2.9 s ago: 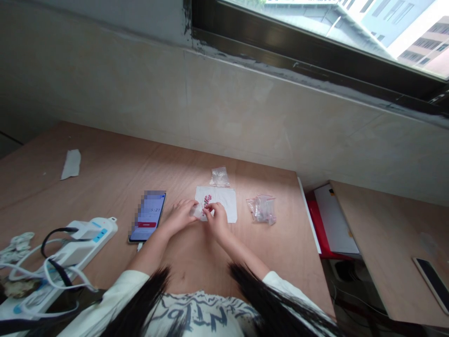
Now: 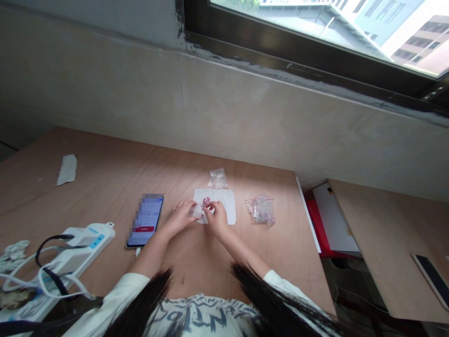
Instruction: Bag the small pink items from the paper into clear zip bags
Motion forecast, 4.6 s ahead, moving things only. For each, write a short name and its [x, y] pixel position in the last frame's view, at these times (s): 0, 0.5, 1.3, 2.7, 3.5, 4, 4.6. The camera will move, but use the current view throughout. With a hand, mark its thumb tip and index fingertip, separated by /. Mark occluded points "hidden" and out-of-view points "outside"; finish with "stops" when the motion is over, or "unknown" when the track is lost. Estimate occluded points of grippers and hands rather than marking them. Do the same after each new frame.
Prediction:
small clear zip bag: [196, 212] [199, 212] [197, 214] [189, 213] [197, 214] [199, 213] [214, 217]
left hand: [199, 216]/[198, 206] [202, 215]/[202, 205] [191, 211]/[192, 212] [181, 209]/[186, 206] [191, 210]/[194, 208] [193, 209]/[195, 209] [207, 210]/[207, 211]
right hand: [206, 209]/[204, 209] [203, 209]/[202, 209] [211, 204]/[210, 204] [203, 216]/[202, 215] [214, 201]/[216, 202] [212, 203]/[208, 206] [220, 209]/[221, 210]

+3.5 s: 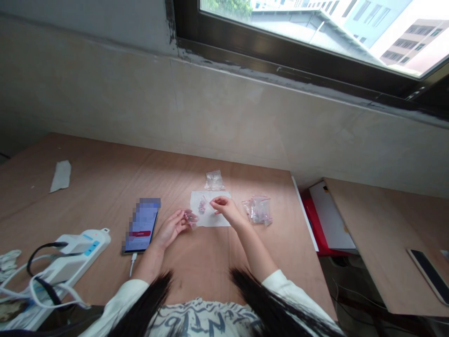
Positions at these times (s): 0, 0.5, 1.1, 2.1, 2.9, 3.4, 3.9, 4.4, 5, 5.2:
small clear zip bag: [193, 216] [195, 215] [209, 218] [211, 215] [243, 211] [274, 215] [271, 220] stops
small clear zip bag: hidden hidden hidden hidden hidden hidden [215, 182] [214, 213] [209, 215] [206, 214]
left hand: [187, 213]/[190, 211] [189, 212]/[191, 212] [203, 212]/[203, 214] [211, 211]/[210, 215] [202, 204]/[201, 205] [187, 215]/[186, 219] [185, 215]/[185, 220] [202, 214]/[203, 213] [207, 221]/[204, 222] [207, 221]/[205, 223]
right hand: [210, 203]/[212, 204] [208, 205]/[204, 208] [216, 211]/[217, 212] [214, 209]/[217, 211] [246, 209]/[245, 211] [271, 205]/[274, 199] [221, 186]/[215, 188] [220, 212]/[219, 212] [213, 215]/[214, 217] [205, 217]/[205, 222]

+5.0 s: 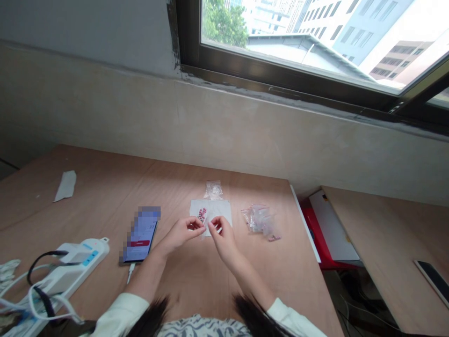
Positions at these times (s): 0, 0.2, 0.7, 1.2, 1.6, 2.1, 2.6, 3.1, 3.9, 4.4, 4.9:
small clear zip bag: [208, 223] [205, 223] [204, 225] [203, 230] [203, 228] [198, 226] [190, 221] stops
left hand: [206, 229]/[203, 230] [205, 229]/[204, 231] [205, 224]/[200, 229] [205, 227]/[205, 234] [203, 222]/[200, 230] [195, 224]/[205, 215] [196, 225]/[196, 213] [196, 225]/[194, 211] stops
right hand: [211, 223]/[212, 225] [204, 225]/[204, 230] [204, 221]/[206, 227] [202, 223]/[206, 229] [207, 224]/[209, 229] [204, 227]/[207, 232] [207, 213]/[208, 211] [207, 212]/[204, 212] [203, 207]/[203, 207] [201, 210]/[200, 211] [208, 212]/[205, 213]

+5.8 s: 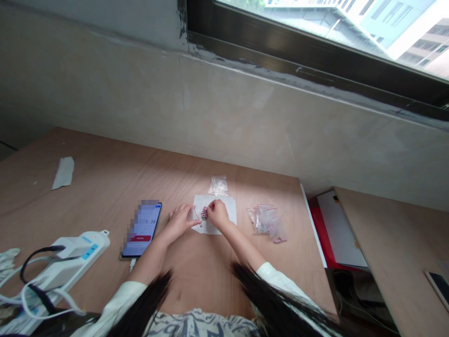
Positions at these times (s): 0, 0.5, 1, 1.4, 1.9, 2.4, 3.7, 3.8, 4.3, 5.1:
small clear zip bag: [195, 215] [195, 215] [195, 215] [195, 214] [195, 215] [196, 215] [214, 230] [213, 230] [215, 230] [217, 229]
left hand: [200, 220]/[195, 209] [199, 219]/[195, 208] [200, 220]/[196, 209] [199, 220]/[195, 209] [199, 221]/[194, 209] [200, 221]/[195, 210] [208, 223]/[208, 226] [208, 223]/[208, 225] [214, 226]/[213, 232] [211, 223]/[210, 227]
right hand: [209, 208]/[208, 210] [206, 207]/[205, 205] [204, 208]/[206, 206] [207, 208]/[206, 208] [205, 214]/[203, 214] [205, 211]/[204, 211] [222, 222]/[225, 223] [221, 222]/[223, 224] [218, 225]/[219, 227] [223, 220]/[225, 225]

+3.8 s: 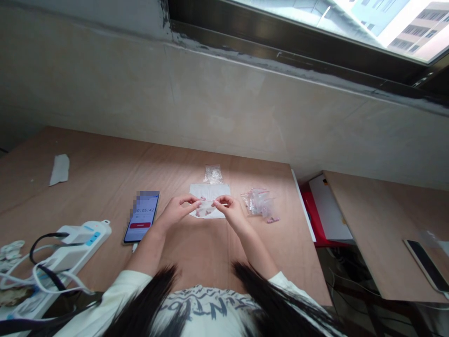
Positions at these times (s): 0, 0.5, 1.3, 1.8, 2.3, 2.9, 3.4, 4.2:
small clear zip bag: [206, 209] [208, 209] [210, 208] [232, 214] [272, 211] stops
small clear zip bag: hidden hidden hidden hidden hidden [212, 174] [214, 175] [214, 209]
left hand: [202, 203]/[202, 206] [207, 206]/[207, 212] [205, 204]/[204, 208] [201, 201]/[201, 204] [192, 208]/[192, 210] [188, 209]/[191, 213] [188, 208]/[190, 213] [203, 209]/[203, 205]
right hand: [214, 202]/[216, 204] [210, 205]/[212, 207] [215, 200]/[218, 205] [232, 209]/[235, 213] [274, 208]/[275, 205] [217, 180]/[213, 181] [219, 183]/[215, 186] [222, 206]/[222, 209]

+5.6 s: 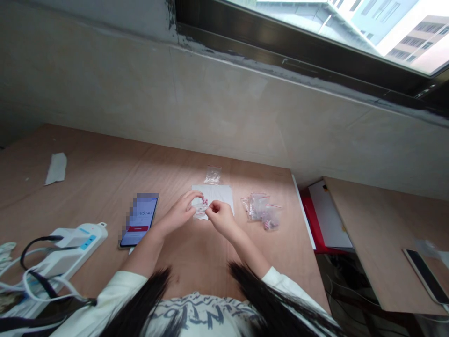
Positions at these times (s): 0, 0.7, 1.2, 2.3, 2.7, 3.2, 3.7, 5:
small clear zip bag: [200, 209] [190, 207] [191, 205] [191, 204] [190, 204] [191, 203] [191, 203] [187, 213]
left hand: [198, 207]/[206, 198] [195, 213]/[193, 199] [195, 213]/[193, 200] [194, 210]/[192, 198] [194, 211]/[192, 199] [193, 210]/[191, 198] [194, 210]/[193, 198] [180, 211]/[183, 207]
right hand: [207, 210]/[209, 215] [209, 202]/[206, 199] [207, 203]/[206, 204] [206, 203]/[205, 203] [205, 204]/[203, 204] [201, 197]/[203, 195] [204, 199]/[207, 196] [213, 202]/[210, 200]

